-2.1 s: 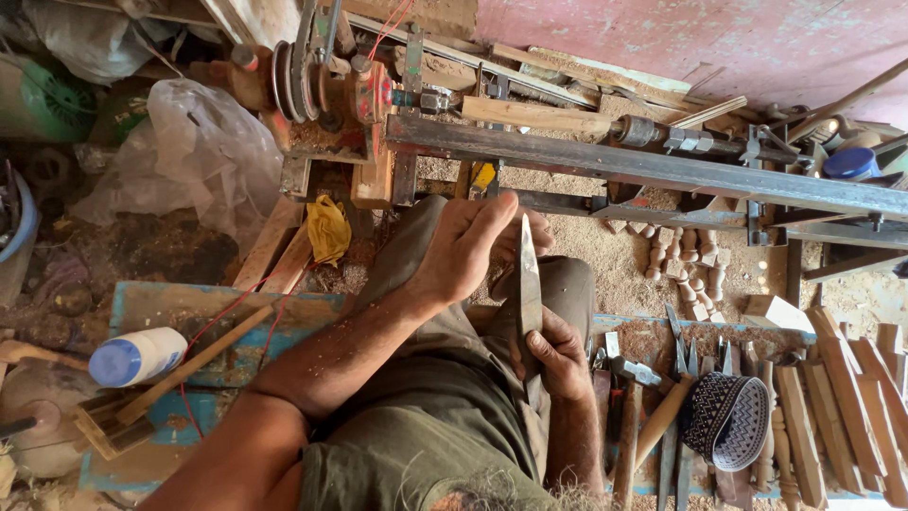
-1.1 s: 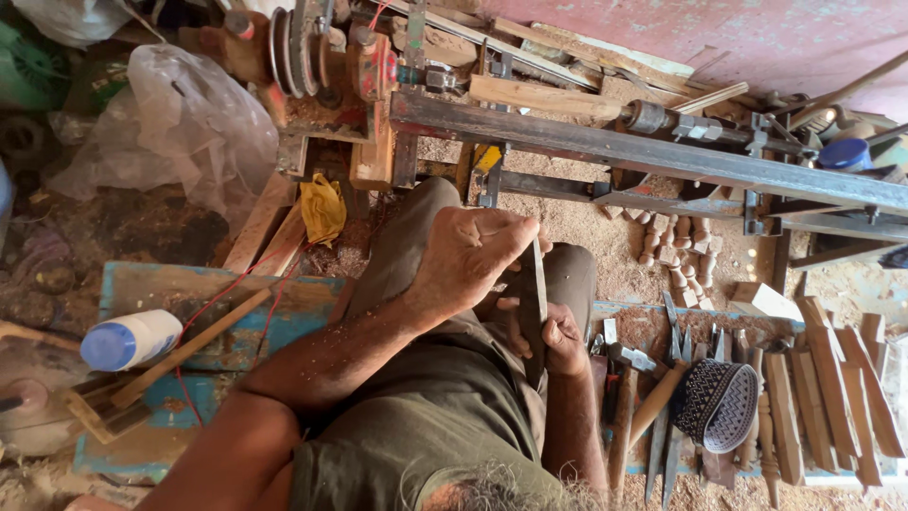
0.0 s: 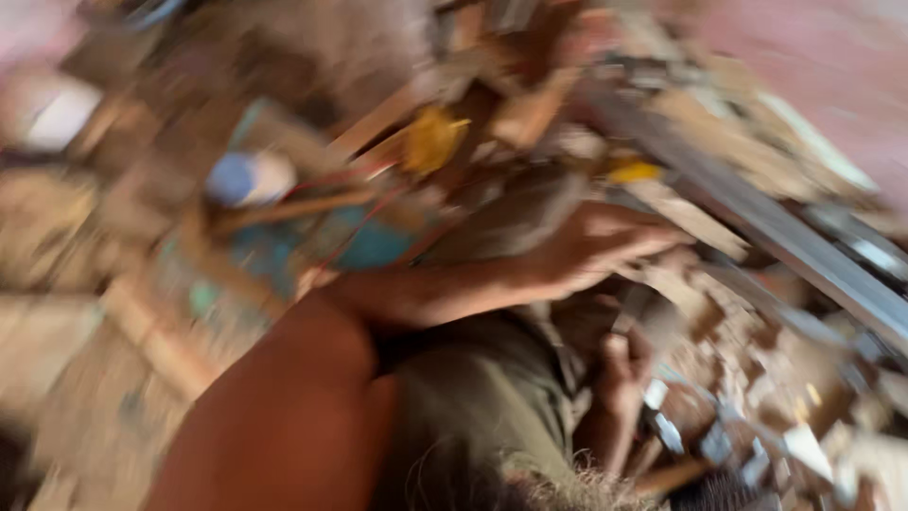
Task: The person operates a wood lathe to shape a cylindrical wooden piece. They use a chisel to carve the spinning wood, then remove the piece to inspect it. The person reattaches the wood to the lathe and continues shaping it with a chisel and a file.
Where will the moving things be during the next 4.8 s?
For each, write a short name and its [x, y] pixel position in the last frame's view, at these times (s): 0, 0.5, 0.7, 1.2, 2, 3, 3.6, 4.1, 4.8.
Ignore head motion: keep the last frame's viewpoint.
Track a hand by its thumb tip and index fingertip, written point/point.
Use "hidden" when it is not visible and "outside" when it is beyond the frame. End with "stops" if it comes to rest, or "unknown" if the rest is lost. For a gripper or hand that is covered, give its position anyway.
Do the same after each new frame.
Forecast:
long flat steel chisel: [624, 315] [592, 268] [624, 288] [649, 322] [667, 307] [687, 306] [680, 293] [666, 282] [699, 302]
left hand: [653, 236]/[673, 234] [545, 217]/[551, 202] [386, 274]/[389, 266] [312, 328]/[289, 328] [525, 235]/[527, 224] [707, 205]/[734, 228] [713, 195]/[744, 225] [717, 198]/[755, 225] [714, 196]/[757, 226]
right hand: [612, 333]/[607, 304] [591, 358]/[599, 371] [601, 360]/[602, 379] [617, 382]/[616, 396] [620, 333]/[665, 325] [658, 353]/[688, 333] [639, 336]/[671, 322] [622, 309]/[660, 305] [666, 347]/[693, 331]

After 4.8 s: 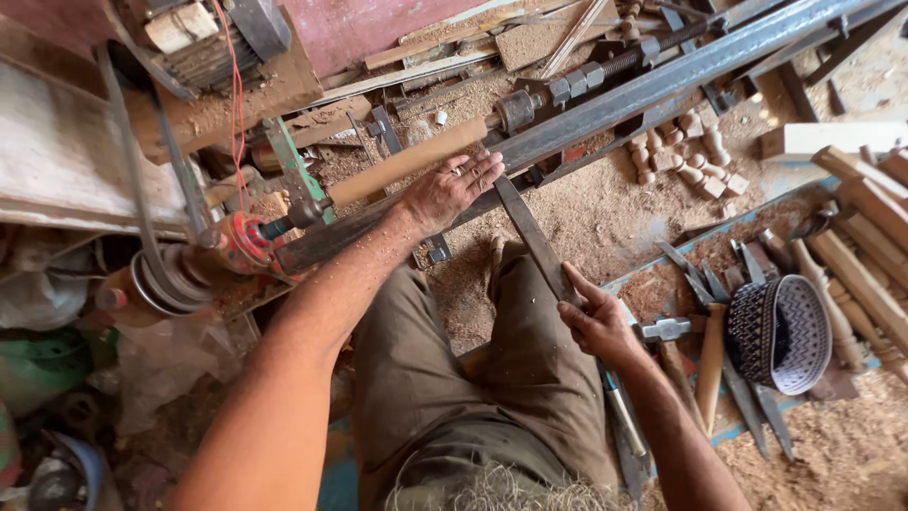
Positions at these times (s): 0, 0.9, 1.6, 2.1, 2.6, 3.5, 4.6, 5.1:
long flat steel chisel: [539, 248] [550, 236] [536, 243] [532, 242] [559, 217] [516, 246] [529, 236] [523, 236]
left hand: [458, 179]/[500, 163] [461, 170]/[503, 156] [461, 169]/[503, 152] [470, 179]/[499, 167] [474, 173]/[499, 161] [474, 167]/[502, 155] [474, 162]/[493, 150] [458, 175]/[482, 161]
right hand: [558, 308]/[565, 266] [576, 298]/[577, 255] [555, 306]/[563, 262] [561, 307]/[565, 264] [610, 265]/[599, 226] [529, 314]/[541, 271] [556, 303]/[562, 259] [565, 302]/[565, 259]

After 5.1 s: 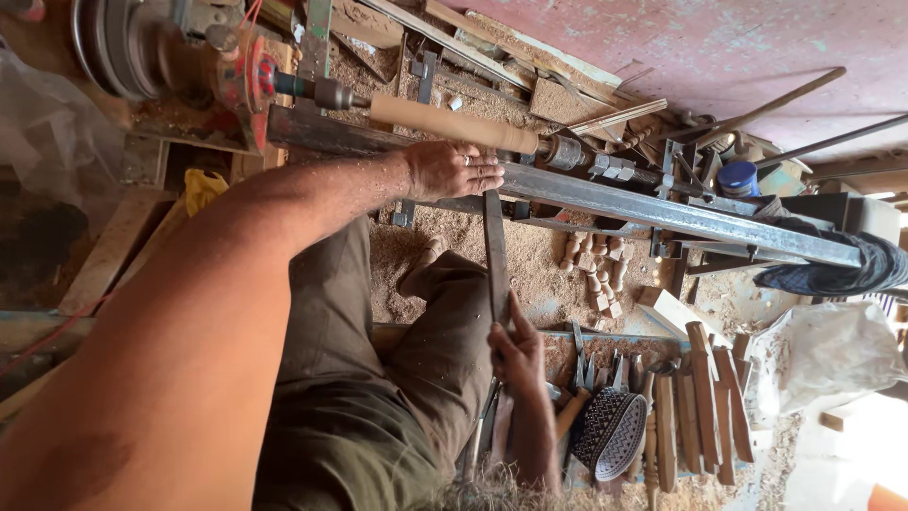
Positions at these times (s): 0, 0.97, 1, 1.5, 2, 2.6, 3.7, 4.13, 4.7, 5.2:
long flat steel chisel: [497, 258] [477, 259] [480, 259] [512, 251] [458, 258] [490, 253] [467, 263] [489, 257] [433, 260] [467, 252]
left hand: [481, 172]/[509, 175] [480, 171]/[506, 176] [480, 172]/[506, 177] [478, 167]/[502, 167] [442, 198]/[491, 175] [448, 165]/[485, 174] [441, 171]/[475, 180] [441, 166]/[463, 170] stops
right hand: [493, 331]/[510, 296] [456, 326]/[483, 294] [462, 328]/[487, 295] [526, 317]/[534, 281] [432, 320]/[463, 288] [501, 322]/[512, 286] [460, 331]/[479, 296] [503, 317]/[511, 282] [407, 323]/[435, 289] [477, 321]/[488, 284]

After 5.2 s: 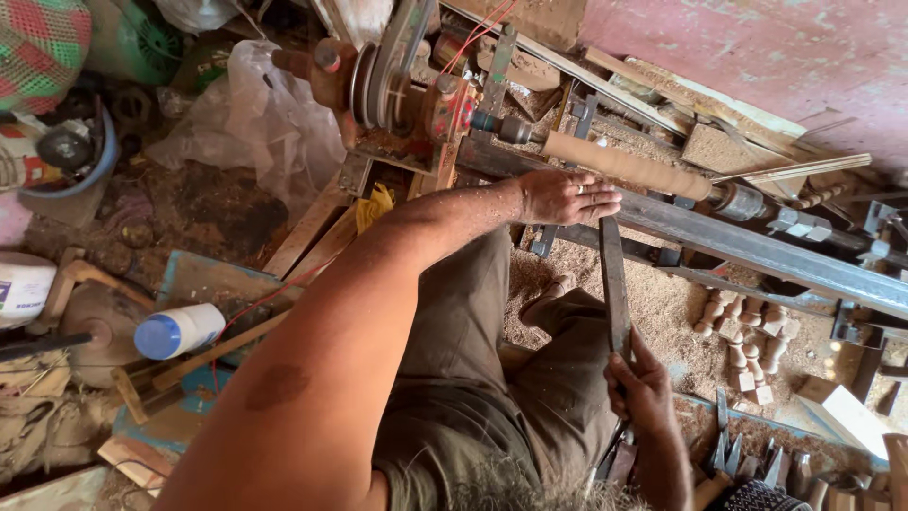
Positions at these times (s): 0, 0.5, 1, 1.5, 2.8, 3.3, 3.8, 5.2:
long flat steel chisel: [614, 287] [587, 289] [598, 285] [591, 284] [570, 280] [605, 282] [612, 279] [567, 280]
left hand: [596, 201]/[629, 204] [596, 198]/[623, 203] [585, 198]/[618, 204] [587, 203]/[617, 204] [584, 198]/[617, 200] [585, 203]/[614, 198] [585, 200]/[612, 194] [560, 194]/[592, 199]
right hand: [614, 359]/[630, 324] [562, 354]/[588, 324] [587, 358]/[608, 323] [576, 355]/[597, 322] [536, 338]/[562, 311] [600, 356]/[618, 322] [617, 353]/[630, 318] [549, 347]/[572, 315]

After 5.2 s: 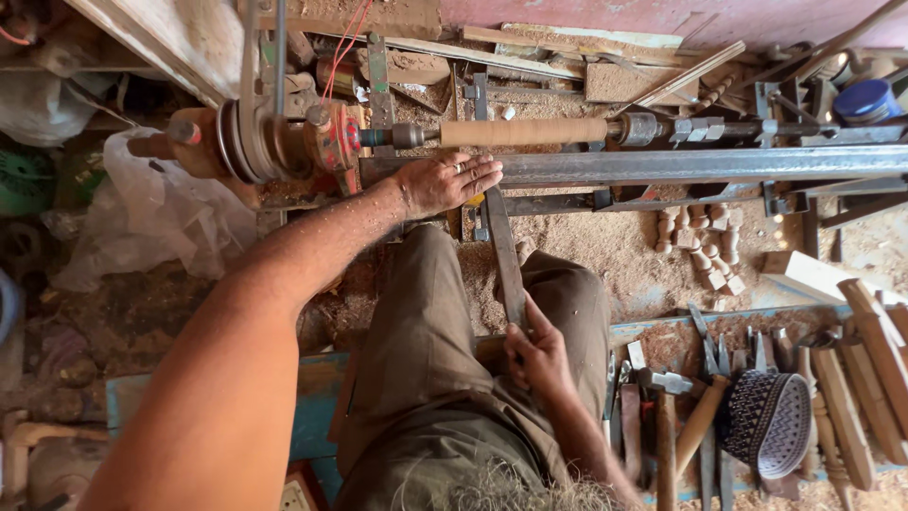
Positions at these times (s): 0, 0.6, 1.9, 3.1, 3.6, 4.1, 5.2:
long flat steel chisel: [505, 258] [518, 254] [488, 255] [488, 253] [520, 229] [520, 227] [497, 245]
left hand: [469, 180]/[499, 174] [470, 178]/[497, 169] [449, 180]/[479, 172] [455, 172]/[484, 162] [455, 172]/[481, 158] [453, 171]/[477, 157] [432, 172]/[464, 163]
right hand: [510, 330]/[522, 290] [534, 320]/[542, 282] [495, 327]/[504, 286] [490, 325]/[500, 286] [562, 295]/[554, 260] [561, 291]/[556, 255] [519, 313]/[521, 272]

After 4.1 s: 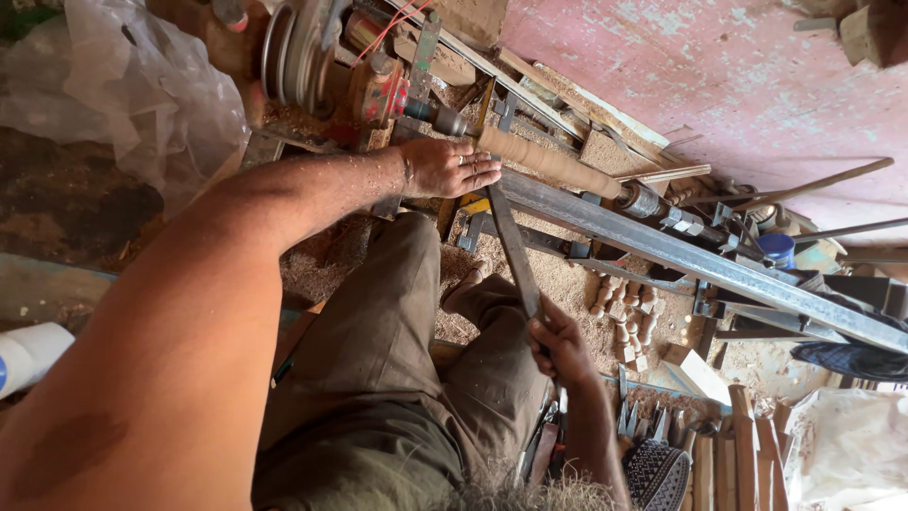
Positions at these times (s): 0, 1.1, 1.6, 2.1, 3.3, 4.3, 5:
long flat steel chisel: [514, 251] [489, 260] [471, 262] [456, 268] [466, 265] [448, 257] [487, 263]
left hand: [472, 175]/[500, 172] [452, 168]/[486, 173] [448, 167]/[486, 178] stops
right hand: [531, 322]/[534, 288] [489, 330]/[501, 293] [458, 335]/[477, 300] [432, 331]/[459, 298] [452, 334]/[474, 300] [420, 329]/[448, 298] [492, 334]/[503, 298]

